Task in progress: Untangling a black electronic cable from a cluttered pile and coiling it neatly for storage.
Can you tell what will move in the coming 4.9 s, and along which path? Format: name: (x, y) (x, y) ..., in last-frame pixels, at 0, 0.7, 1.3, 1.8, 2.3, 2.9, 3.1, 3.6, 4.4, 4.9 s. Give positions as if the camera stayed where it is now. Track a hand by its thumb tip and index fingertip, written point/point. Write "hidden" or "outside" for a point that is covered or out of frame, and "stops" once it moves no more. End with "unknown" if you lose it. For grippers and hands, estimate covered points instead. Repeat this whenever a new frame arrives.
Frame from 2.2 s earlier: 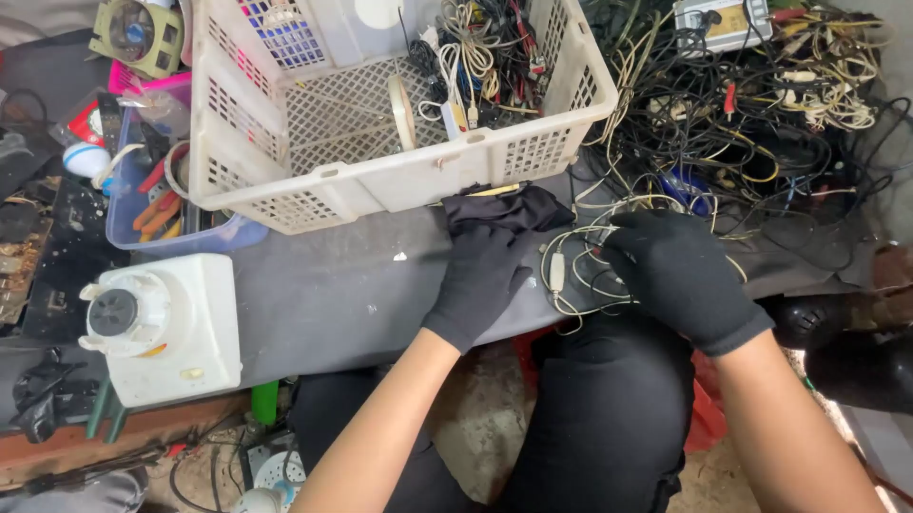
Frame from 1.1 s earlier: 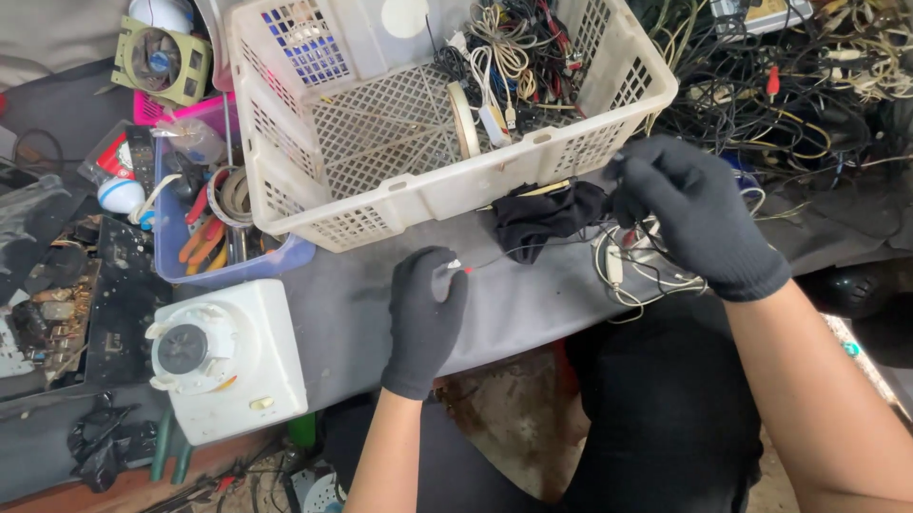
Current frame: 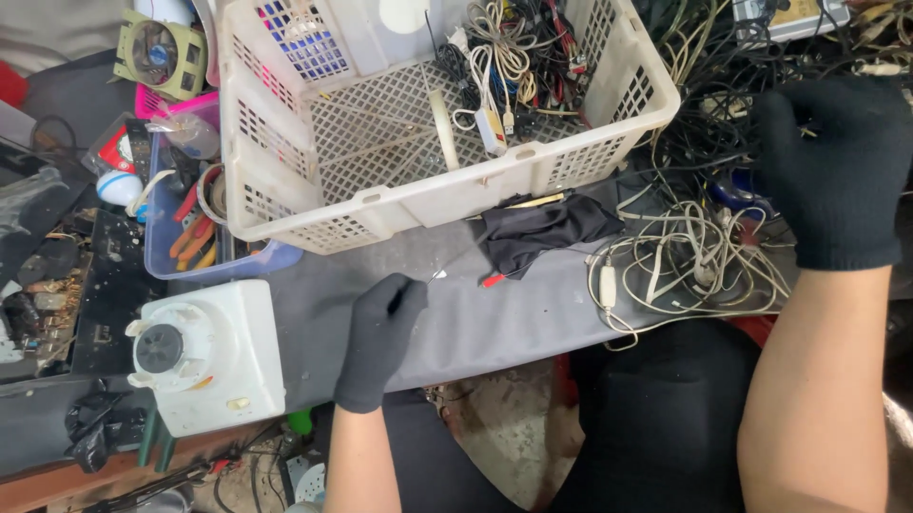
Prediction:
thin black cable with red plug: (571, 228) (541, 269) (478, 289) (469, 275) (479, 289) (462, 273) (475, 274) (471, 275) (464, 266) (459, 267)
left hand: (420, 286)/(414, 313) (486, 300)/(490, 318) (456, 292)/(478, 303) (479, 286)/(481, 286) (481, 277)/(484, 277) (458, 264)/(456, 259) (473, 271)/(466, 266) (463, 265)/(457, 264) (465, 260)/(456, 259) (453, 253)/(456, 235)
right hand: (765, 91)/(766, 108) (599, 193)/(615, 197) (504, 295)/(501, 284) (468, 240)/(478, 266) (474, 272)/(478, 273) (472, 255)/(481, 271) (468, 260)/(471, 277) (468, 267)/(493, 293) (460, 277)/(474, 285) (452, 277)/(466, 291)

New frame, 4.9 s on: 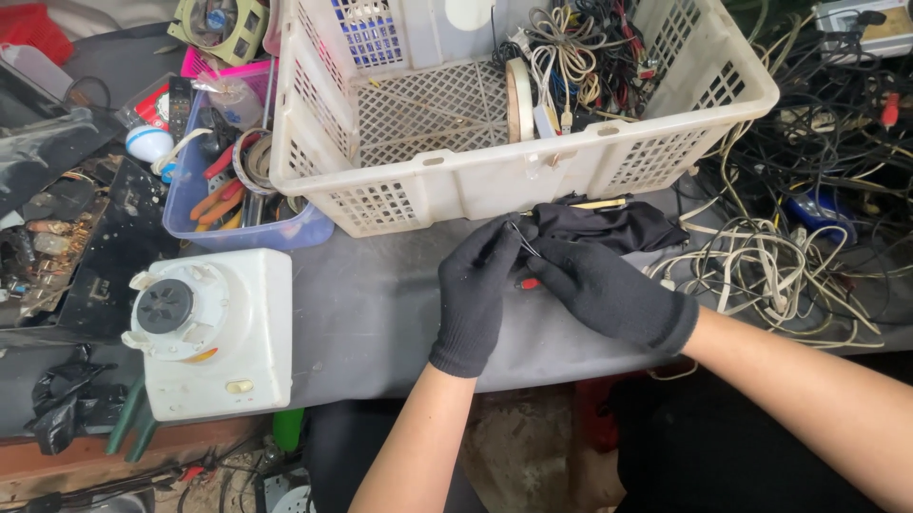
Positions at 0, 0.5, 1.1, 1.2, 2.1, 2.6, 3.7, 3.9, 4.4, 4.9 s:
thin black cable with red plug: (524, 245) (522, 247) (520, 247) (520, 250) (511, 252) (515, 250) (496, 266) (500, 264) (551, 273) (561, 264)
left hand: (520, 227)/(521, 212) (507, 228)/(523, 220) (509, 232)/(529, 229) (507, 232)/(527, 229) (483, 224)/(499, 227) (506, 223)/(534, 212) (468, 232)/(492, 236) (486, 225)/(509, 235) (568, 251)/(567, 270) (572, 271)/(582, 296)
right hand: (518, 252)/(526, 275) (527, 267)/(550, 296) (538, 266)/(544, 288) (548, 268)/(544, 292) (505, 265)/(523, 295) (534, 268)/(539, 287) (543, 278)/(551, 275) (543, 277)/(550, 266) (550, 256)/(546, 236) (556, 242)/(560, 239)

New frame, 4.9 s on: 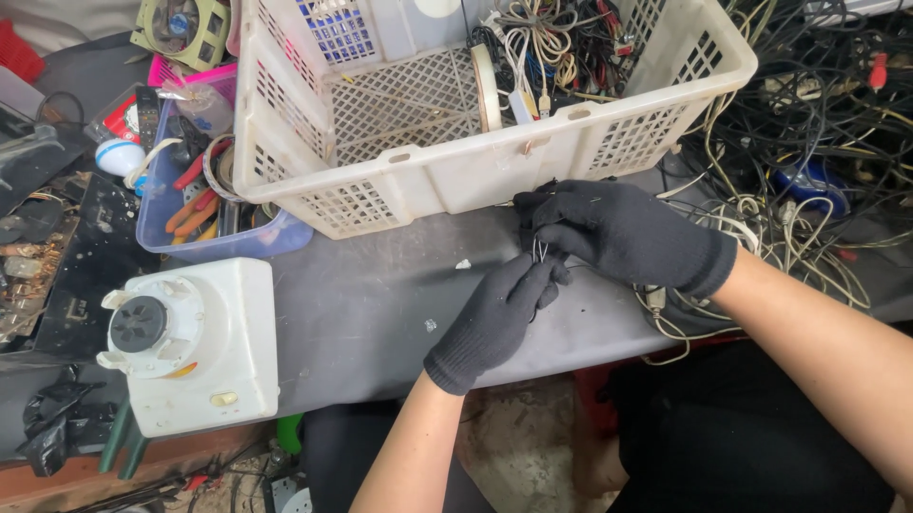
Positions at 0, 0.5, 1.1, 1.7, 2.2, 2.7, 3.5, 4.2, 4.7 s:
thin black cable with red plug: (539, 255) (535, 247) (530, 242) (525, 239) (525, 245) (525, 244) (530, 240) (492, 230) (482, 251)
left hand: (551, 261)/(563, 286) (539, 256)/(549, 268) (537, 262)/(535, 258) (530, 257)/(534, 275) (519, 244)/(523, 279) (533, 256)/(540, 280) (535, 257)/(538, 264) (493, 226)/(512, 244) (467, 213)/(490, 209)
right hand: (532, 233)/(536, 230) (529, 226)/(539, 225) (521, 225)/(533, 223) (524, 217)/(530, 229) (525, 226)/(536, 220) (523, 225)/(528, 215) (531, 223)/(528, 221) (510, 239)/(515, 233) (502, 259)/(533, 287)

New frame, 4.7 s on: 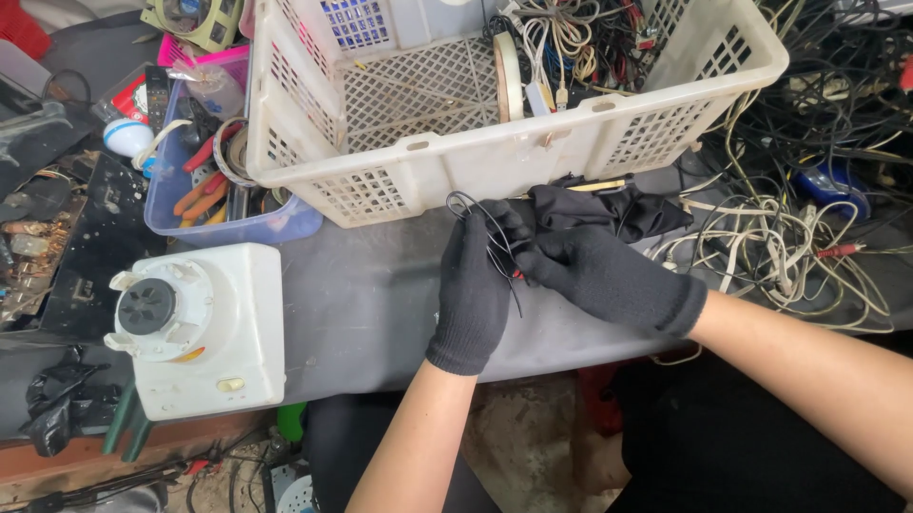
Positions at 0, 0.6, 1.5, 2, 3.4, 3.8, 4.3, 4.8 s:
thin black cable with red plug: (494, 245) (481, 255) (525, 259) (524, 261) (540, 246) (540, 245) (550, 245) (537, 250)
left hand: (480, 206)/(503, 203) (456, 218)/(483, 223) (519, 230)/(525, 259) (503, 229)/(517, 243) (531, 239)/(538, 281) (528, 233)/(530, 274) (549, 249)/(556, 283) (532, 242)/(542, 273)
right hand: (514, 255)/(545, 283) (511, 271)/(539, 294) (531, 254)/(541, 244) (528, 251)/(534, 239) (542, 239)/(548, 222) (546, 228)/(547, 212) (549, 226)/(542, 207) (548, 228)/(536, 214)

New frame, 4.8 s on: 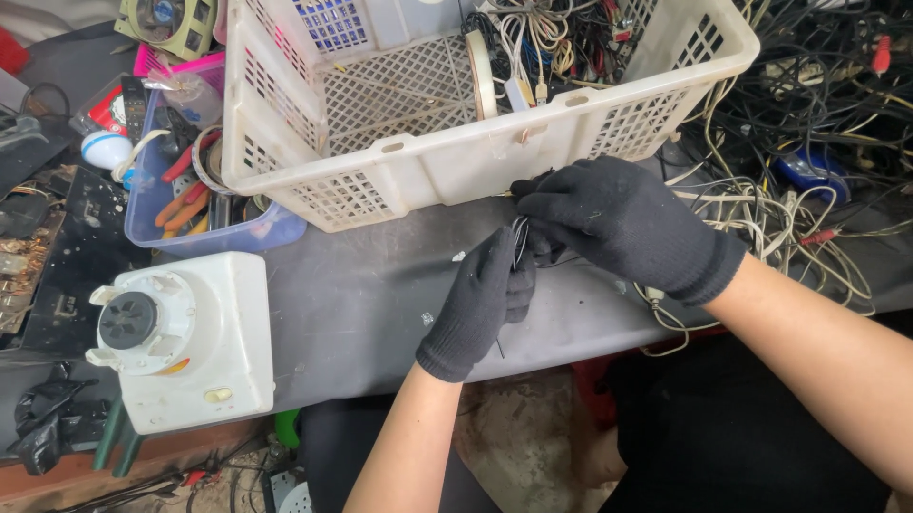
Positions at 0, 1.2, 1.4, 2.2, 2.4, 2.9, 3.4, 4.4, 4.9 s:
thin black cable with red plug: (519, 245) (526, 241) (524, 238) (501, 240) (483, 245) (478, 252) (464, 259) (468, 258) (494, 248)
left hand: (516, 237)/(527, 267) (517, 239)/(527, 275) (513, 236)/(525, 275) (491, 216)/(519, 243) (462, 206)/(508, 220) (452, 210)/(499, 227) (420, 219)/(462, 239) (426, 205)/(470, 238) (470, 212)/(499, 243)
right hand: (527, 222)/(514, 208) (526, 224)/(533, 227) (522, 232)/(528, 220) (505, 228)/(514, 227) (523, 239)/(532, 249) (496, 280)/(494, 281) (497, 300)/(504, 335) (485, 276)/(504, 268) (505, 271)/(510, 259)

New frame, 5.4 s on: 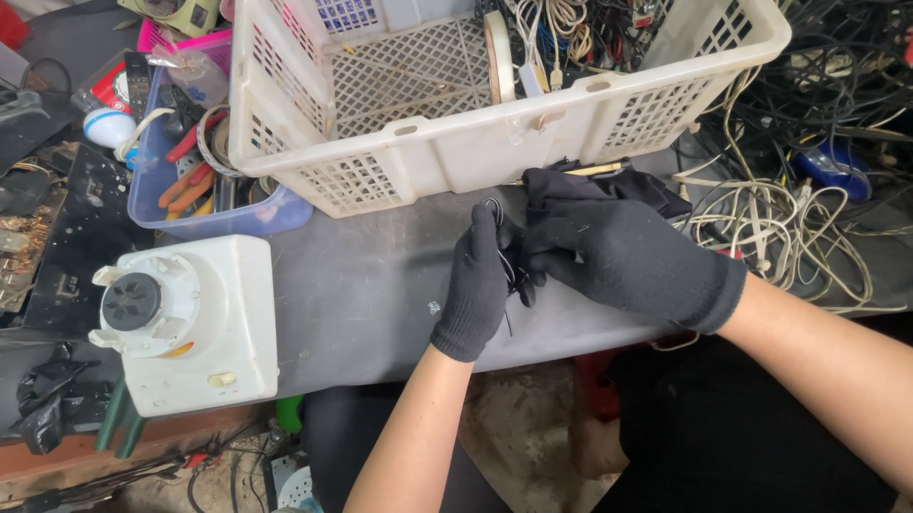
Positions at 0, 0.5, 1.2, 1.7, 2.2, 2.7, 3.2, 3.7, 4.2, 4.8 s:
thin black cable with red plug: (505, 249) (521, 238) (542, 248) (551, 240) (551, 238) (534, 230) (506, 232) (511, 232) (502, 238) (486, 260)
left hand: (493, 200)/(516, 246) (534, 271)/(513, 206) (540, 229)/(564, 264) (547, 234)/(561, 271) (538, 238)/(548, 257) (536, 238)/(530, 221) (483, 198)/(510, 227) (501, 197)/(535, 207) (485, 197)/(516, 217) (434, 202)/(470, 219)
right hand: (532, 260)/(538, 250) (529, 270)/(524, 274) (563, 231)/(547, 221) (554, 220)/(540, 213) (556, 216)/(557, 216) (565, 240)/(555, 247) (538, 252)/(536, 265) (521, 251)/(531, 267) (508, 257)/(531, 276) (529, 278)/(550, 292)

